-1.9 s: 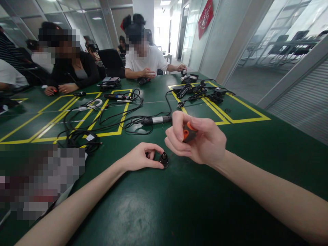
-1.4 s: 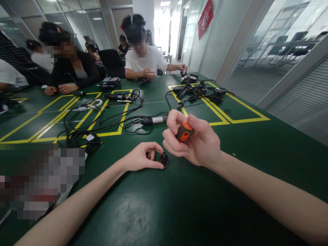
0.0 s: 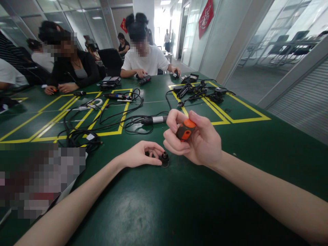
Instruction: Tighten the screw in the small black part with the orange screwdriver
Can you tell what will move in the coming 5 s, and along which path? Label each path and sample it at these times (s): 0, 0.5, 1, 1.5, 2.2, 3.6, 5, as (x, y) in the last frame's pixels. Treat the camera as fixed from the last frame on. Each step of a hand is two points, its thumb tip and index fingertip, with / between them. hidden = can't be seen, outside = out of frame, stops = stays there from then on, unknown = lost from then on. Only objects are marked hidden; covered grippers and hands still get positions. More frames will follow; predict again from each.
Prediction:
orange and black screwdriver: (185, 131) (189, 130) (192, 134) (186, 126) (174, 131) (170, 128) (165, 126)
left hand: (163, 166)/(164, 158) (163, 166)/(163, 158) (168, 170)/(167, 160) (169, 169)/(161, 162) (164, 162)/(159, 159) (165, 163)/(159, 159) (164, 162)/(155, 160)
right hand: (188, 106)/(181, 134) (188, 103)/(188, 146) (191, 102)/(188, 146) (163, 128)/(174, 137) (164, 146)/(160, 141) (163, 146)/(162, 145) (161, 140)/(152, 105)

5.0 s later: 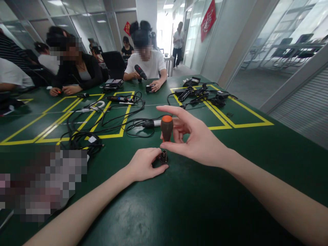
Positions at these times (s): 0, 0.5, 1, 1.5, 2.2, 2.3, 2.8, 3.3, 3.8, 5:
orange and black screwdriver: (167, 131) (169, 128) (170, 131) (171, 134) (171, 137) (172, 135) (170, 133) (173, 135) (173, 134) (170, 132)
right hand: (162, 145)/(154, 110) (163, 140)/(156, 118) (172, 139)/(154, 117) (176, 142)/(157, 128) (171, 144)/(163, 138) (169, 140)/(162, 137) (178, 141)/(160, 129) (181, 141)/(169, 136) (171, 135)/(166, 139) (175, 132)/(170, 135)

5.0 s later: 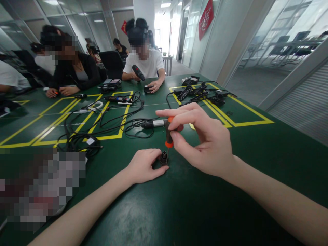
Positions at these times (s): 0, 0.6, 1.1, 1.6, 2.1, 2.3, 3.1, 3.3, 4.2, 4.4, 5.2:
orange and black screwdriver: (170, 134) (169, 132) (170, 133) (171, 133) (171, 133) (172, 132) (173, 135) (173, 135) (174, 136) (175, 137) (172, 144)
right hand: (175, 133)/(170, 137) (179, 129)/(163, 127) (180, 131)/(164, 125) (178, 131)/(164, 129) (180, 132)/(168, 123) (181, 130)/(164, 127) (182, 129)/(162, 132) (179, 132)/(161, 133) (182, 128)/(167, 136) (181, 130)/(168, 139) (173, 135)/(161, 143)

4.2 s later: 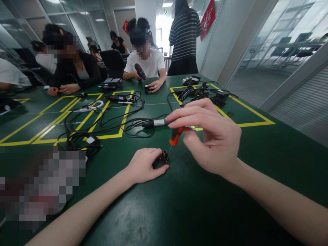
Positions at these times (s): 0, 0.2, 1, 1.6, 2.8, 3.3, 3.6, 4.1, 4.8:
orange and black screwdriver: (176, 135) (176, 136) (173, 143) (195, 137) (194, 133) (192, 132) (194, 134) (194, 137) (196, 135)
left hand: (166, 166)/(157, 165) (166, 166)/(158, 164) (166, 165)/(160, 162) (169, 165)/(164, 159) (169, 166)/(161, 163) stops
right hand: (184, 128)/(168, 135) (182, 129)/(169, 138) (174, 134)/(163, 142) (199, 129)/(186, 140) (198, 120)/(192, 135) (192, 119)/(191, 144) (199, 121)/(192, 134) (195, 121)/(191, 142) (200, 120)/(196, 149)

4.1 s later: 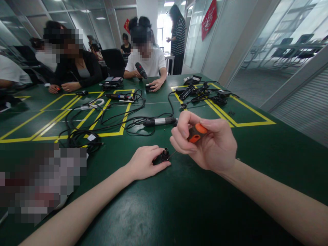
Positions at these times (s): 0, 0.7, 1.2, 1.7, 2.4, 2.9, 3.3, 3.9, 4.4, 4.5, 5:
orange and black screwdriver: (196, 133) (199, 131) (200, 131) (198, 129) (197, 126) (200, 131) (198, 134) (203, 134) (198, 135) stops
left hand: (170, 163)/(162, 161) (170, 163)/(162, 161) (169, 164)/(158, 163) (168, 167)/(157, 166) (171, 170)/(160, 168) stops
right hand: (197, 117)/(193, 139) (203, 116)/(198, 146) (198, 117)/(203, 148) (197, 117)/(196, 139) (194, 110)/(197, 140) (195, 115)/(204, 148) (195, 121)/(197, 145) (192, 113)/(203, 148) (192, 115)/(193, 148) (192, 113)/(196, 150) (195, 112)/(195, 152)

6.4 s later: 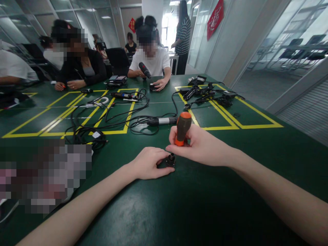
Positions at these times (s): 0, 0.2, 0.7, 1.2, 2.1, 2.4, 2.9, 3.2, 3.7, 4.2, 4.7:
orange and black screwdriver: (182, 129) (183, 129) (187, 133) (191, 134) (188, 133) (194, 135) (194, 136) (191, 134) stops
right hand: (168, 150)/(175, 150) (172, 150)/(172, 147) (176, 154)/(170, 146) (175, 152)/(175, 148) (177, 154)/(173, 145) (176, 153)/(174, 148) (176, 156)/(173, 148) (178, 156)/(172, 145) (177, 155)/(172, 144) stops

